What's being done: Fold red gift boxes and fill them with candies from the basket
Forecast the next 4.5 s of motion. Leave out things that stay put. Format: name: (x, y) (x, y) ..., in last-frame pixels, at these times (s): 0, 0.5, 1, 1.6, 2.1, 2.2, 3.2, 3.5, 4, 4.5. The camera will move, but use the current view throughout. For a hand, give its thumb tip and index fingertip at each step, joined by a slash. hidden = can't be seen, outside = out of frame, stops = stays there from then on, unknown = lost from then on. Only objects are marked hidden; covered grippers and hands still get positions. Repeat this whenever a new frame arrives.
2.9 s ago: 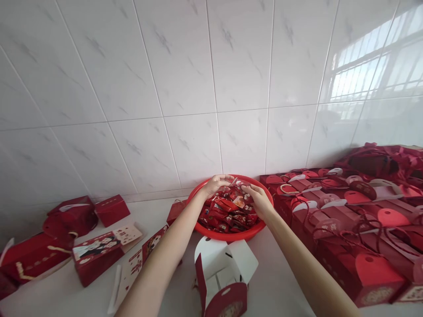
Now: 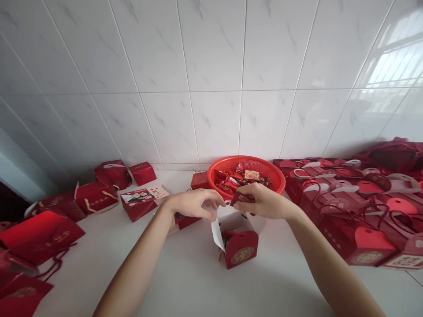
red gift box with rope handles: (237, 238) (238, 239) (240, 242) (239, 245) (241, 246) (241, 247) (240, 245) (241, 231) (238, 238) (249, 236)
handful of red wrapped candies: (248, 198) (235, 235) (235, 235) hidden hidden hidden hidden hidden hidden hidden
left hand: (214, 221)/(228, 209) (215, 223)/(228, 212) (222, 232)/(229, 215) (238, 233)/(242, 208) (237, 245)/(233, 231) (236, 246)/(234, 231) (239, 210)/(242, 195) (240, 211)/(246, 180) (251, 229)/(254, 188) (249, 225)/(245, 219)
right hand: (235, 206)/(248, 210) (235, 207)/(241, 210) (251, 233)/(253, 224) (248, 253)/(248, 233) (246, 242)/(253, 228) (246, 242)/(255, 229) (254, 207)/(249, 202) (241, 211)/(245, 212) (240, 206)/(240, 214) (247, 203)/(251, 209)

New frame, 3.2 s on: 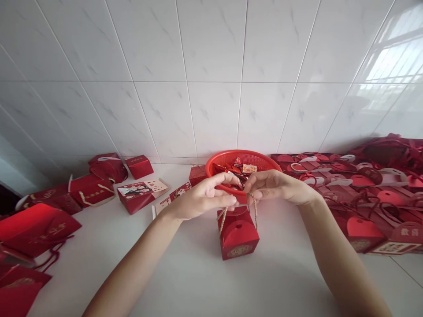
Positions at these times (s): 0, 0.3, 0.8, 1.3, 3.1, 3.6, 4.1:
red gift box with rope handles: (238, 234) (240, 221) (236, 228) (247, 227) hidden outside outside
left hand: (238, 201)/(241, 187) (240, 201)/(245, 172) (250, 218)/(253, 180) (247, 216)/(243, 210) (244, 215)/(240, 212) stops
right hand: (253, 198)/(248, 194) (240, 202)/(243, 203) (238, 198)/(239, 205) (246, 194)/(249, 200) unknown

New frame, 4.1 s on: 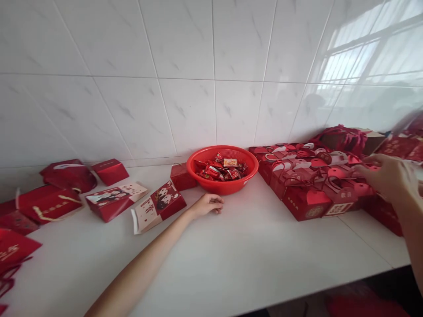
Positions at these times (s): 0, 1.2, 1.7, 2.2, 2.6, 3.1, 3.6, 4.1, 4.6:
red gift box with gold emblem: (110, 172) (110, 172) (137, 163) (175, 151) (233, 198) (233, 204) (229, 217) (230, 230) (230, 234)

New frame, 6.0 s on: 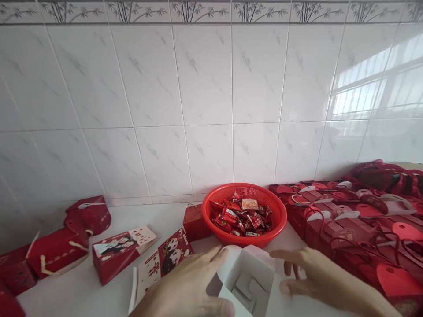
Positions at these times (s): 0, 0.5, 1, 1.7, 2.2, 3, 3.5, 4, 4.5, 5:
red gift box with gold emblem: (246, 289) (254, 277) stops
right hand: (276, 283)/(265, 255) (250, 198)/(250, 203) (255, 196)/(252, 198) (255, 194)/(255, 190) (257, 196)/(259, 193) (263, 188)/(263, 190) (260, 187)/(260, 189) (260, 191)/(264, 191) stops

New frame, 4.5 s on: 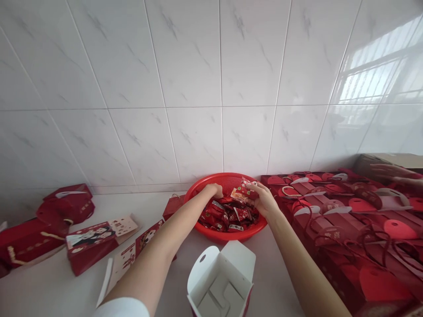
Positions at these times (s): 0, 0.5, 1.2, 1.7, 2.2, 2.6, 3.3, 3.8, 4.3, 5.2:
red gift box with gold emblem: (221, 284) (221, 284) (221, 284) (221, 284) (221, 284) (221, 284) (221, 284) (215, 315) (213, 312) (200, 310)
large red patterned candy packet: (247, 189) (249, 188) (239, 190) (228, 204) (244, 197) (250, 195) (229, 221) (214, 282) outside outside
small red wrapped candy: hidden (221, 178) (219, 204) outside outside outside outside outside hidden hidden
small red wrapped candy: hidden hidden hidden hidden hidden (231, 202) (230, 314) hidden hidden hidden
left hand: (224, 197)/(222, 194) (225, 183)/(228, 180) (223, 213)/(227, 205) (208, 221)/(215, 219) (222, 226)/(235, 219) (233, 212)/(222, 211) (217, 268)/(221, 265) outside/(211, 273) outside/(212, 268) unknown
right hand: (245, 184)/(249, 184) (245, 184)/(249, 184) (239, 188)/(241, 185) (231, 203)/(233, 193) (248, 201)/(251, 187) (247, 199)/(253, 191) (231, 226)/(238, 210) (216, 286)/(224, 263) (208, 276)/(204, 272) (212, 268)/(230, 265)

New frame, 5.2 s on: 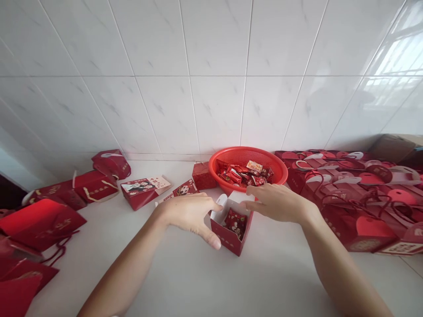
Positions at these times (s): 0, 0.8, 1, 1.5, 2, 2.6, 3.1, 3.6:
red gift box with gold emblem: (232, 228) (226, 228) (226, 228) (223, 230) (223, 230) (223, 229) (223, 229) (229, 234)
right hand: (241, 204)/(252, 205) (246, 227)/(239, 210) (248, 226)/(244, 209) (238, 241)/(235, 230) (240, 244)/(234, 237) (238, 228)/(239, 224) (230, 220)/(240, 214) (236, 225)/(240, 220)

